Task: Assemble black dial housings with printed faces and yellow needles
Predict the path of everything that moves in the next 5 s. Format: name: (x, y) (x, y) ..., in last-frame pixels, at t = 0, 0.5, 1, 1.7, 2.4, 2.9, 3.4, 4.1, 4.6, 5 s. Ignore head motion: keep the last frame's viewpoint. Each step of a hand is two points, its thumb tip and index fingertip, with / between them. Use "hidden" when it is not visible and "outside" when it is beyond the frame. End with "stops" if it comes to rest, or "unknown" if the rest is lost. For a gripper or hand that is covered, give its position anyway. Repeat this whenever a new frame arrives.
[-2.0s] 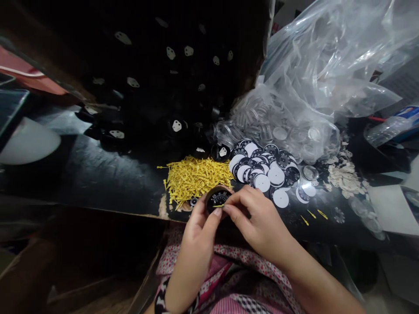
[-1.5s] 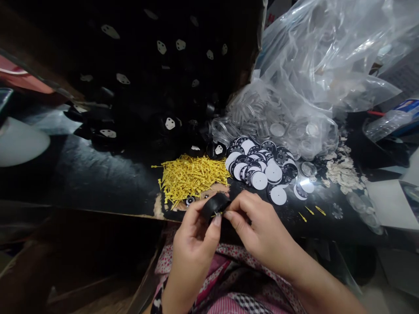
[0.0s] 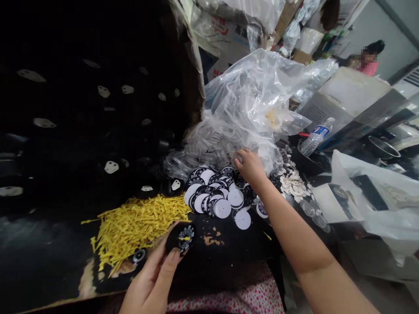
black dial housing with printed face: (181, 238) (181, 239) (179, 241) outside hidden hidden hidden hidden hidden hidden
clear round cover: hidden (243, 157) (180, 239) hidden hidden hidden hidden hidden hidden hidden
black dial housing: (111, 167) (111, 167) (111, 167) (111, 167) (107, 171) (76, 229) (167, 241) (186, 239) (170, 269) (142, 262)
printed dial face: hidden hidden hidden hidden hidden (222, 208) (191, 232) (191, 240) (172, 272) (140, 265)
left hand: (175, 245)/(177, 228) (167, 238)/(176, 229) (177, 238)/(184, 224) outside (107, 176)/(81, 153) (73, 220)/(79, 208) (151, 239)/(168, 222) (178, 247)/(181, 224) (170, 274)/(171, 253) (133, 265)/(136, 243)
right hand: (235, 158)/(232, 153) (240, 154)/(236, 150) (185, 235)/(178, 229) (170, 238)/(173, 251) (157, 275)/(161, 285) (226, 210)/(226, 200) (198, 239)/(193, 231) (195, 230)/(197, 228) (185, 256)/(178, 251) (169, 244)/(172, 245)

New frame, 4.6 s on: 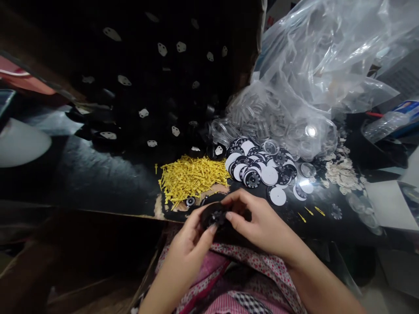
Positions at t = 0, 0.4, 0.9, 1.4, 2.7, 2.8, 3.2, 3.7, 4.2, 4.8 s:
black dial housing: (213, 216) (192, 205) (211, 195) (216, 199) hidden hidden (226, 192) (230, 207) (176, 243) hidden
printed dial face: (217, 218) (194, 205) (212, 195) (217, 200) hidden hidden (226, 193) hidden hidden hidden
yellow needle: hidden hidden (210, 201) (217, 205) (228, 196) (227, 195) (226, 192) hidden hidden hidden
clear round cover: hidden hidden hidden hidden hidden hidden (255, 161) (232, 203) hidden hidden
left hand: (216, 220)/(214, 205) (191, 204)/(191, 189) (209, 198)/(204, 182) (218, 205)/(216, 192) unknown
right hand: (228, 210)/(223, 204) (213, 197)/(215, 199) (219, 201)/(219, 206) (225, 203)/(228, 211) (235, 194)/(234, 196) (252, 171)/(250, 170) (261, 164)/(254, 154) (234, 179)/(233, 196) (223, 190)/(221, 199) (231, 206)/(229, 212)

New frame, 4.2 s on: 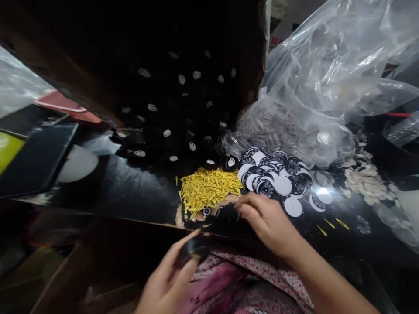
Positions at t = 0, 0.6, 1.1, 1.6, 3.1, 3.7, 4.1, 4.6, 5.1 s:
black dial housing: hidden hidden (204, 201) (238, 201) (209, 210) (217, 209) (210, 215) (216, 212) (232, 208)
printed dial face: hidden hidden (267, 186) (262, 197) (210, 210) (218, 208) (212, 215) (217, 213) (233, 208)
left hand: (195, 249)/(195, 229) (188, 171)/(194, 159) (190, 189)/(200, 182) (228, 195)/(238, 189) (210, 211)/(214, 202) (216, 208)/(219, 197) (210, 213)/(213, 202) (216, 212)/(220, 199) (235, 212)/(231, 198)
right hand: (236, 200)/(235, 209) (244, 216)/(243, 221) (273, 184)/(273, 183) (266, 194)/(261, 190) (244, 196)/(246, 200) (245, 202)/(247, 206) (237, 196)/(238, 199) (239, 212)/(243, 214) (241, 214)/(242, 220)

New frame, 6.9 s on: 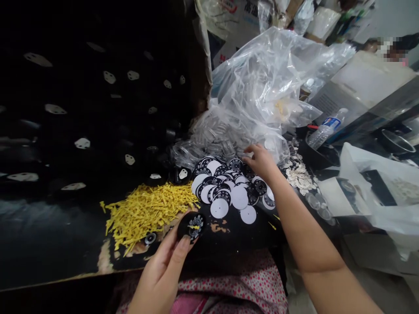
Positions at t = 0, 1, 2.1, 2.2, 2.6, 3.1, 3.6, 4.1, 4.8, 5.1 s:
black dial housing: (192, 227) (188, 244) hidden hidden hidden hidden hidden hidden hidden hidden
clear round cover: (248, 155) (190, 241) hidden hidden hidden hidden hidden hidden hidden hidden
black dial housing: (74, 186) (74, 186) (9, 230) (76, 252) (163, 245) (171, 225) (186, 229) (192, 237) (149, 244) (152, 237)
printed dial face: hidden hidden hidden (217, 210) (218, 208) (194, 223) (188, 233) (194, 239) (148, 246) (151, 240)
left hand: (187, 237)/(185, 216) (197, 242)/(197, 220) (22, 223)/(31, 214) (83, 237)/(89, 228) (146, 242)/(166, 227) (151, 228)/(174, 209) (173, 235)/(178, 215) (188, 245)/(188, 223) (144, 244)/(146, 224) (143, 238)/(155, 223)
right hand: (245, 155)/(245, 153) (188, 210)/(191, 229) (204, 238)/(201, 244) (221, 218)/(217, 204) (224, 207)/(223, 199) (206, 225)/(199, 225) (199, 221)/(185, 220) (196, 233)/(195, 223) (179, 215)/(182, 217) (178, 229)/(185, 229)

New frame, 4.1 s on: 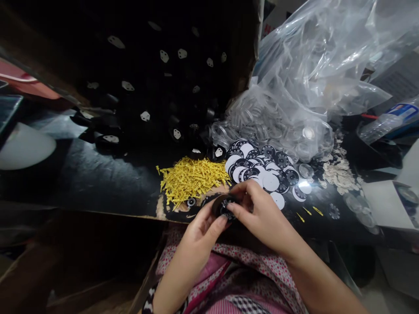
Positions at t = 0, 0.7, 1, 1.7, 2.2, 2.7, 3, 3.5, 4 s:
black dial housing: (225, 208) (189, 204) (193, 199) (192, 202) (217, 196) (216, 200) (217, 204) (219, 198) (225, 195)
printed dial face: (228, 208) (193, 205) (196, 200) (194, 203) (220, 200) (220, 200) (219, 199) (219, 199) (226, 197)
yellow needle: hidden (213, 191) (216, 195) (218, 200) (219, 203) (217, 209) (220, 206) (223, 201) (226, 197)
left hand: (223, 212)/(223, 194) (191, 202)/(191, 188) (191, 197)/(198, 187) (194, 199)/(191, 183) (219, 203)/(216, 193) (220, 210)/(218, 199) (219, 211)/(219, 200) (212, 198)/(217, 192) (218, 202)/(216, 187)
right hand: (230, 204)/(230, 195) (214, 187)/(217, 189) (216, 197)/(220, 198) (222, 203)/(224, 208) (226, 202)/(227, 210) (227, 207)/(230, 218) (225, 212)/(236, 225) (227, 200)/(226, 201) (279, 143)/(276, 143)

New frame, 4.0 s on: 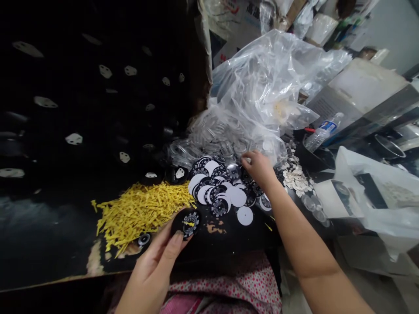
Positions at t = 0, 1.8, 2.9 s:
right hand: (243, 157)/(241, 157) (114, 122)/(126, 120) (77, 91)/(92, 57)

